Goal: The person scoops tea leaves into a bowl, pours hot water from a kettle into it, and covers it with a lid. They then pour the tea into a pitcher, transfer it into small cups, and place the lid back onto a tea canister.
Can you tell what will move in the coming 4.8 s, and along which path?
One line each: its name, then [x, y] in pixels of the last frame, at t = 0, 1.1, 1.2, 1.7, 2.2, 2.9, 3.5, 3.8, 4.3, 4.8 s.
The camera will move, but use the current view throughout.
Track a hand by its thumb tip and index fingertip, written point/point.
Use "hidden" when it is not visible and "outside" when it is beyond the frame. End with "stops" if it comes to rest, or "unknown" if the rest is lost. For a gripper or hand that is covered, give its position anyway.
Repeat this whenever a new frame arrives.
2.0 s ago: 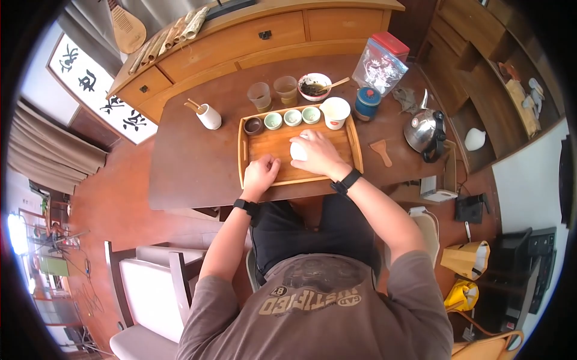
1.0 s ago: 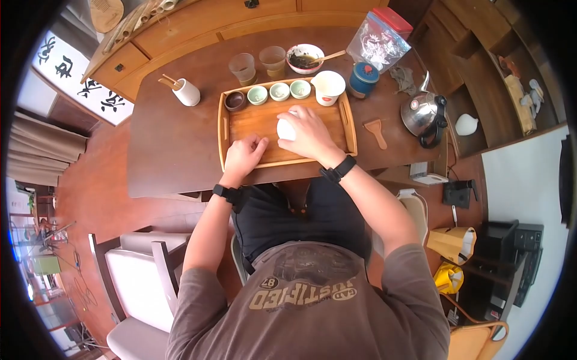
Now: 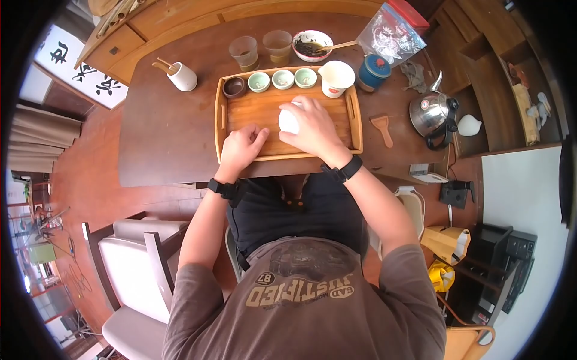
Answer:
left hand: [266, 131]/[257, 137] [266, 130]/[257, 137] [266, 130]/[257, 138] [267, 131]/[258, 138] [266, 131]/[257, 138] [265, 131]/[257, 138] [302, 123]/[302, 111] stops
right hand: [284, 133]/[284, 108] [282, 135]/[283, 103] [283, 136]/[285, 101] [293, 132]/[289, 98] [292, 136]/[284, 101] [353, 108]/[348, 112] [375, 131]/[374, 143] [371, 131]/[373, 144] stops

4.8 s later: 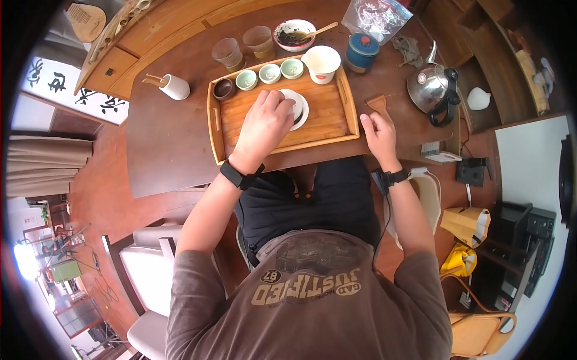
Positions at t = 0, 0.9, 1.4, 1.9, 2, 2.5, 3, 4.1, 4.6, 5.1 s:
white porcelain gaiwan lid: [288, 105] [288, 103] [278, 102] [284, 105] [283, 101] [287, 110] [289, 110] [289, 112] [288, 114] [276, 114]
left hand: [288, 115]/[290, 104] [284, 108]/[274, 101] [270, 100]/[268, 97] [278, 104]/[274, 100] [281, 106]/[276, 98] [288, 111]/[286, 102] [290, 111]/[287, 103] [296, 133]/[304, 107] [294, 130]/[302, 104] [250, 120]/[238, 106]

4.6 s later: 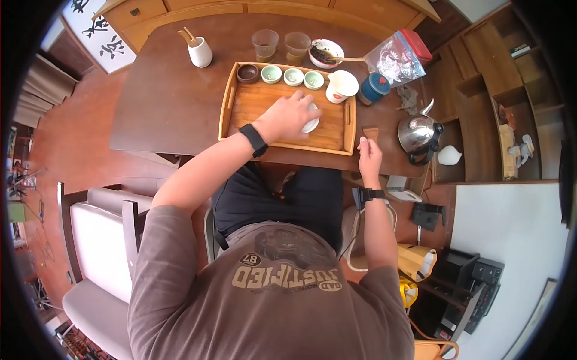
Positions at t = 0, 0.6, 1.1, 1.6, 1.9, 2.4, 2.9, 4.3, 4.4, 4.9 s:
white porcelain gaiwan lid: [303, 116] [298, 113] stops
left hand: [304, 131]/[319, 112] [277, 108]/[271, 93] [263, 113]/[256, 111] stops
right hand: [361, 137]/[361, 148] [301, 129]/[311, 106] [284, 128]/[288, 100] [289, 123]/[288, 93] [293, 127]/[290, 98] [292, 129]/[291, 101] [288, 119]/[293, 101] [289, 128]/[295, 95] [291, 130]/[294, 96] [292, 127]/[290, 96]

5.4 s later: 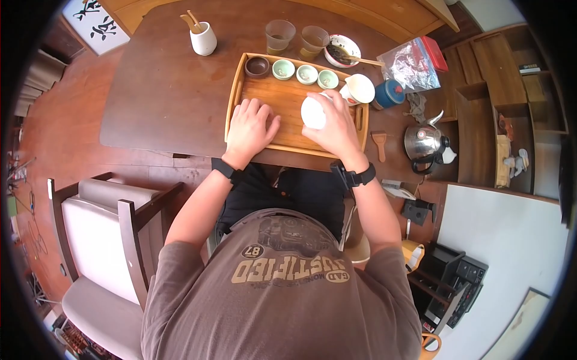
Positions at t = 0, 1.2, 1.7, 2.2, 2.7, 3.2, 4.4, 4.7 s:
white porcelain gaiwan bowl: [318, 112] [340, 126] [340, 126] [341, 127] [342, 128] [346, 133] stops
white porcelain gaiwan lid: [316, 111] [337, 124] [337, 124] [338, 124] [339, 128] [343, 135] stops
white spouted tea pitcher: [358, 90] [358, 90] [358, 90] [358, 90] [358, 91] [356, 90] [304, 104] [305, 104]
left hand: [278, 117]/[268, 117] [280, 120]/[274, 115] [323, 91]/[327, 71] [323, 98]/[329, 79] [360, 106]/[369, 79] [358, 104]/[374, 82] [313, 121]/[316, 89] [311, 126]/[314, 91]
right hand: [308, 129]/[311, 97] [328, 136]/[340, 110] [327, 136]/[339, 110] [323, 138]/[340, 110] [327, 142]/[344, 115] [330, 145]/[345, 125] stops

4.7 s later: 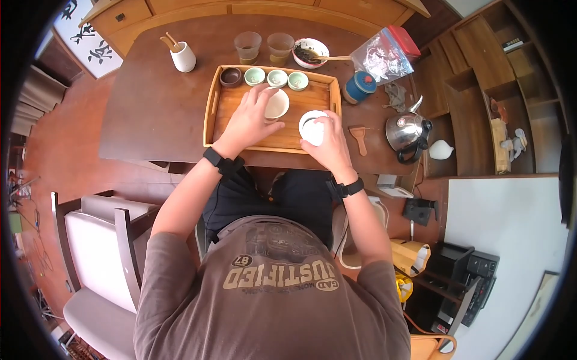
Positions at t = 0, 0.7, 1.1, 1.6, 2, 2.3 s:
white porcelain gaiwan bowl: [315, 127] [316, 111] [298, 98] [288, 95] stops
white porcelain gaiwan lid: [315, 130] [320, 115] [302, 102] [290, 99] stops
left hand: [279, 123]/[276, 89] [240, 117]/[228, 95] [239, 117]/[228, 99] stops
right hand: [305, 142]/[318, 121] [315, 133]/[319, 105] [301, 121]/[299, 91] [292, 114]/[284, 90] [290, 114]/[279, 90] [292, 112]/[280, 87]

